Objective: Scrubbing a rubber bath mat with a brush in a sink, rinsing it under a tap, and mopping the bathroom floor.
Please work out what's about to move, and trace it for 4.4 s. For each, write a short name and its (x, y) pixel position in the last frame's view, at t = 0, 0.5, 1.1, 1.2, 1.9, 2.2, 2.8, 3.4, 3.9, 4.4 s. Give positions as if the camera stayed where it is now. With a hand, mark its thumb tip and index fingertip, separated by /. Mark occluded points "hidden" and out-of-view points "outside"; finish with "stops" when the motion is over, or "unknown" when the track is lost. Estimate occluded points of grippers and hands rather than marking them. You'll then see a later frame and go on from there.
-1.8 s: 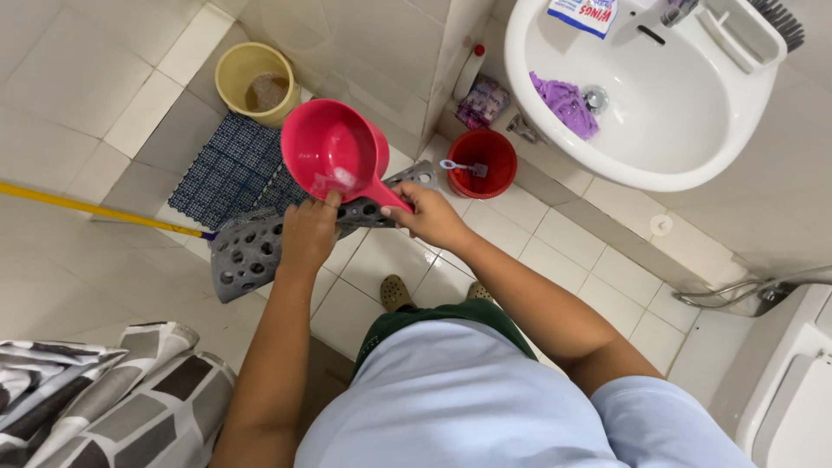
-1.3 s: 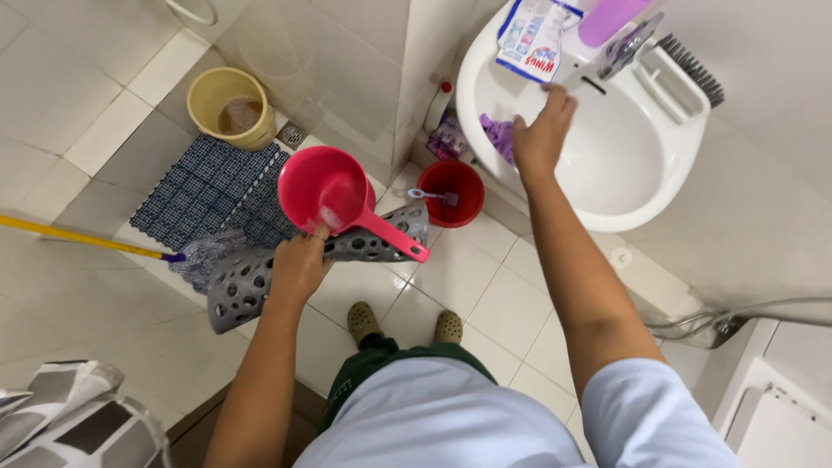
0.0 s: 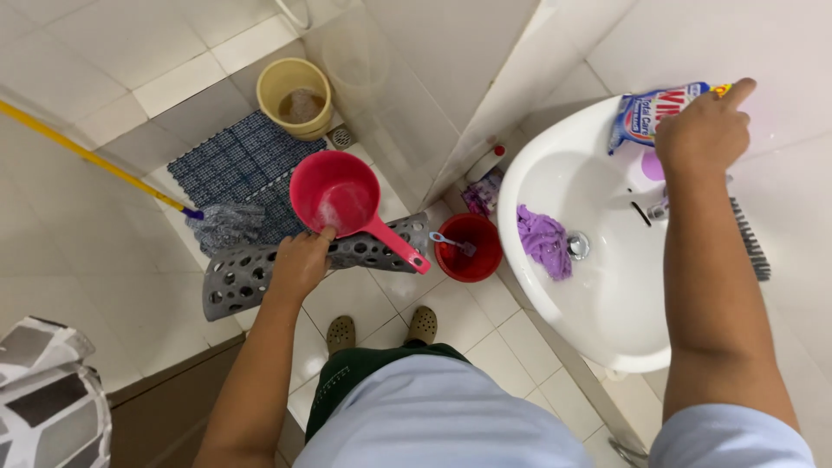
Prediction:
pink-red plastic water dipper: (339, 196) (303, 150) (241, 64) (240, 55) (245, 24) (253, 31) (266, 63) (232, 30) stops
grey perforated rubber bath mat: (316, 260) (284, 213) (226, 134) (225, 130) (225, 89) (216, 88) (192, 136) (209, 91) (251, 63) (285, 59)
Wings detergent pouch: (660, 114) (649, 135) (649, 135) (649, 135) hidden hidden hidden hidden hidden hidden
left hand: (323, 256)/(330, 232) (292, 213)/(295, 187) (237, 116)/(244, 100) (239, 106)/(247, 90) (240, 71)/(249, 63) (238, 74)/(250, 68) (206, 133)/(226, 101) (225, 89)/(229, 66) (265, 43)/(262, 41) (294, 28)/(296, 41)
right hand: (680, 124)/(709, 113) (378, 184)/(386, 172) outside outside outside (290, 89)/(302, 73) (274, 84)/(279, 92) (277, 48)/(274, 50) (310, 58)/(331, 56) (303, 54)/(307, 51)

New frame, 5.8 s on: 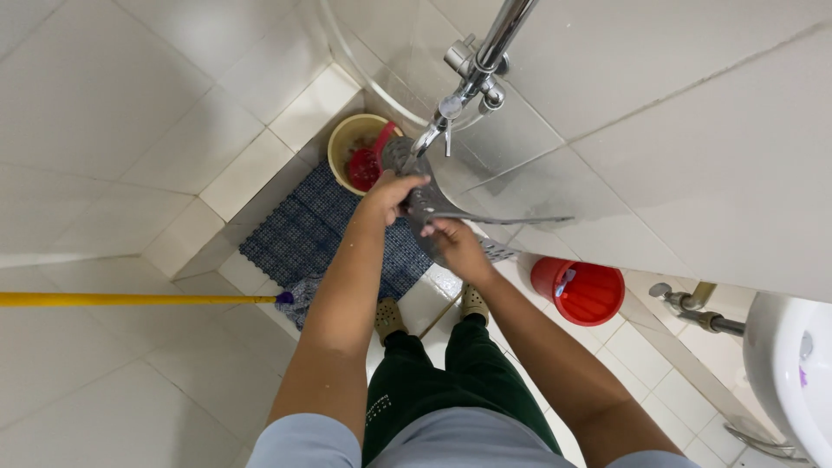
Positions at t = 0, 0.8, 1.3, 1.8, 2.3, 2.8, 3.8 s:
grey perforated rubber bath mat: (435, 208) (385, 202) (419, 197) (468, 188) (440, 192) (423, 189) (386, 192)
left hand: (422, 179)/(408, 175) (358, 196)/(376, 184) (394, 184)/(398, 164) (445, 173)/(431, 143) (416, 192)/(410, 170) (412, 180)/(394, 166) (377, 199)/(368, 178)
right hand: (427, 233)/(422, 235) (424, 213)/(406, 163) (434, 188)/(444, 181) (484, 189)/(494, 186) (466, 197)/(474, 186) (460, 197)/(464, 179) (404, 176)/(402, 160)

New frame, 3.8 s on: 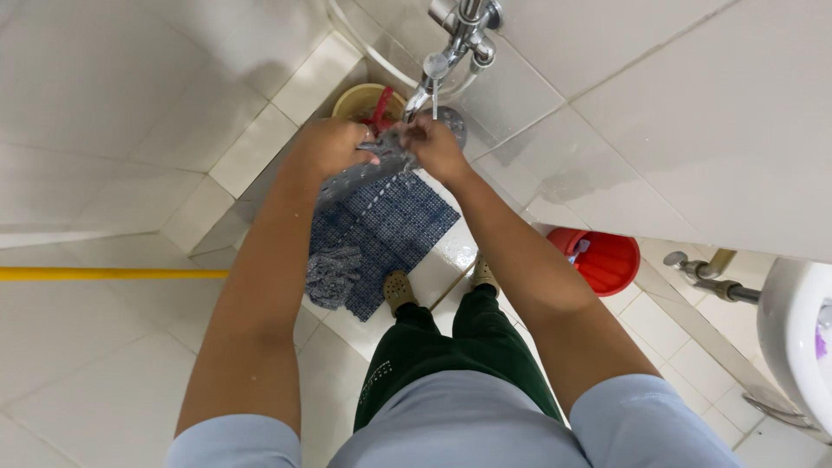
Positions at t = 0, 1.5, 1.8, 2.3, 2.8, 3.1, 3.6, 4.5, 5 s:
grey perforated rubber bath mat: (385, 159) (428, 156) (411, 154) (399, 146) (390, 162) (348, 168) (259, 178) (299, 200) (374, 191)
chrome tap lever: (435, 91) (435, 91) (435, 91) (419, 83) stops
left hand: (375, 166)/(366, 145) (423, 131)/(411, 129) (415, 125)/(408, 124) (404, 129)/(405, 137) (381, 141)/(368, 135) (318, 143)/(305, 140) (165, 185)/(164, 189) (202, 168)/(200, 168) (338, 169)/(328, 156)
right hand: (403, 142)/(401, 125) (456, 162)/(461, 149) (463, 85)/(462, 105) (425, 77)/(397, 105) (428, 188)/(439, 144) (404, 185)/(410, 143) (355, 162)/(336, 144) (388, 239)/(393, 202) (461, 213)/(473, 189)

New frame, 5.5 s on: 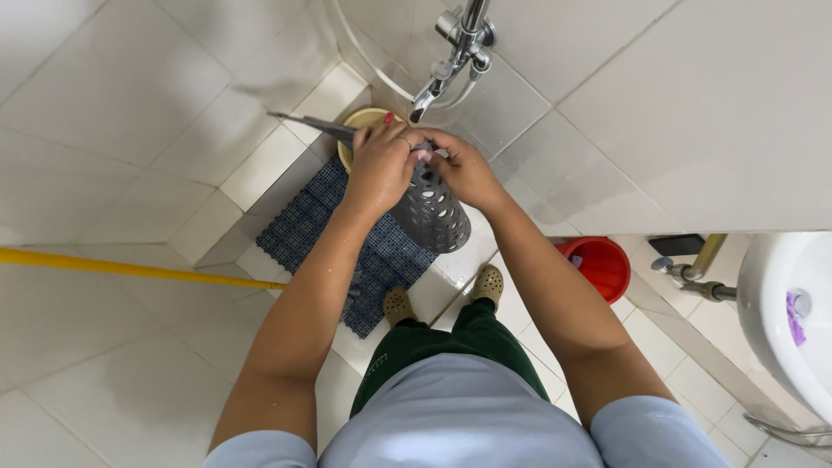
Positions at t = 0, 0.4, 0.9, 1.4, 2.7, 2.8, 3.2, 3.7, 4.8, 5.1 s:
grey perforated rubber bath mat: (419, 189) (431, 188) (388, 193) (349, 209) (347, 240) (352, 241) (360, 234) (441, 238) (447, 193) (432, 204)
left hand: (421, 156)/(421, 142) (420, 147)/(413, 138) (360, 188)/(344, 161) (336, 237)/(325, 226) (354, 207)/(359, 203) (355, 211)/(362, 206) (347, 208)/(354, 200) (386, 205)/(377, 189) (409, 189)/(422, 182) (387, 193)/(398, 186)
right hand: (423, 156)/(417, 134) (425, 151)/(426, 136) (420, 172)/(414, 159) (375, 188)/(361, 179) (446, 204)/(437, 187) (448, 202)/(443, 171) (452, 193)/(443, 178) (462, 201)/(457, 182) (518, 210)/(519, 192) (492, 230)/(498, 204)

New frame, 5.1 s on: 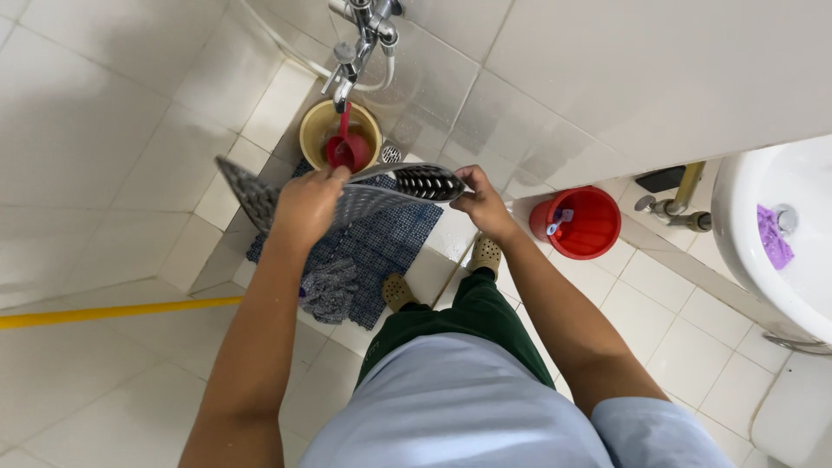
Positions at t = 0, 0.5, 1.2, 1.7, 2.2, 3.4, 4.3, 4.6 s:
grey perforated rubber bath mat: (358, 195) (402, 212) (624, 295) outside (805, 278) (817, 259) stops
yellow-handled mop: (120, 311) (120, 311) (120, 311) (120, 311) (120, 311) (120, 311) (177, 303) (215, 303)
left hand: (330, 189)/(340, 180) (361, 213)/(374, 205) (554, 271)/(561, 251) (712, 244)/(705, 222) (741, 191)/(728, 169) (321, 290)/(297, 275) (206, 334)/(191, 360) (199, 337)/(204, 347)
right hand: (453, 204)/(454, 176) (455, 224)/(467, 190) (673, 325)/(691, 317) outside outside (396, 298)/(387, 259) (175, 373)/(159, 367) (178, 382)/(169, 370)

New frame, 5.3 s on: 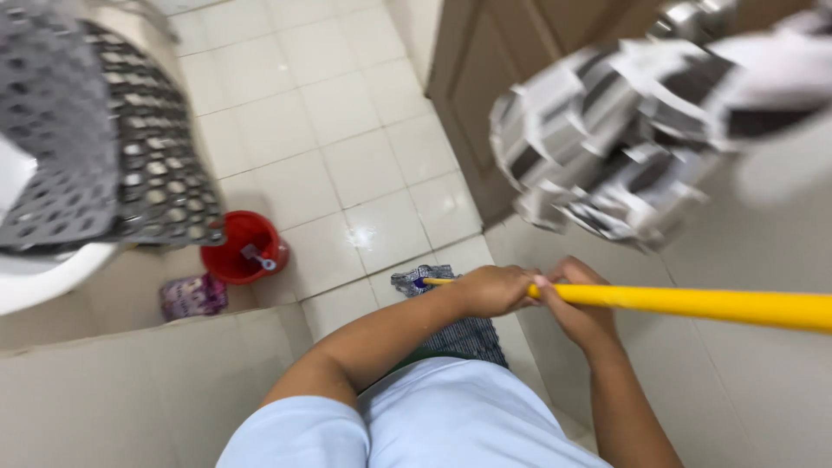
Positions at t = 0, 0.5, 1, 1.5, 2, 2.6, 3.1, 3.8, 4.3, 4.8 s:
yellow-handled mop: (533, 291) (352, 83) (337, 39) outside outside outside (275, 6) (291, 37) (318, 56) (341, 107)
left hand: (539, 304)/(537, 288) (368, 97)/(358, 71) (335, 48)/(333, 44) outside outside outside outside outside (346, 54)/(331, 68) (396, 101)/(381, 125)
right hand: (538, 279)/(549, 285) (328, 55)/(349, 55) (321, 30)/(324, 22) outside outside (261, 25)/(252, 34) (279, 6)/(275, 17) (283, 20)/(278, 31) (319, 57)/(315, 72) (357, 116)/(355, 128)

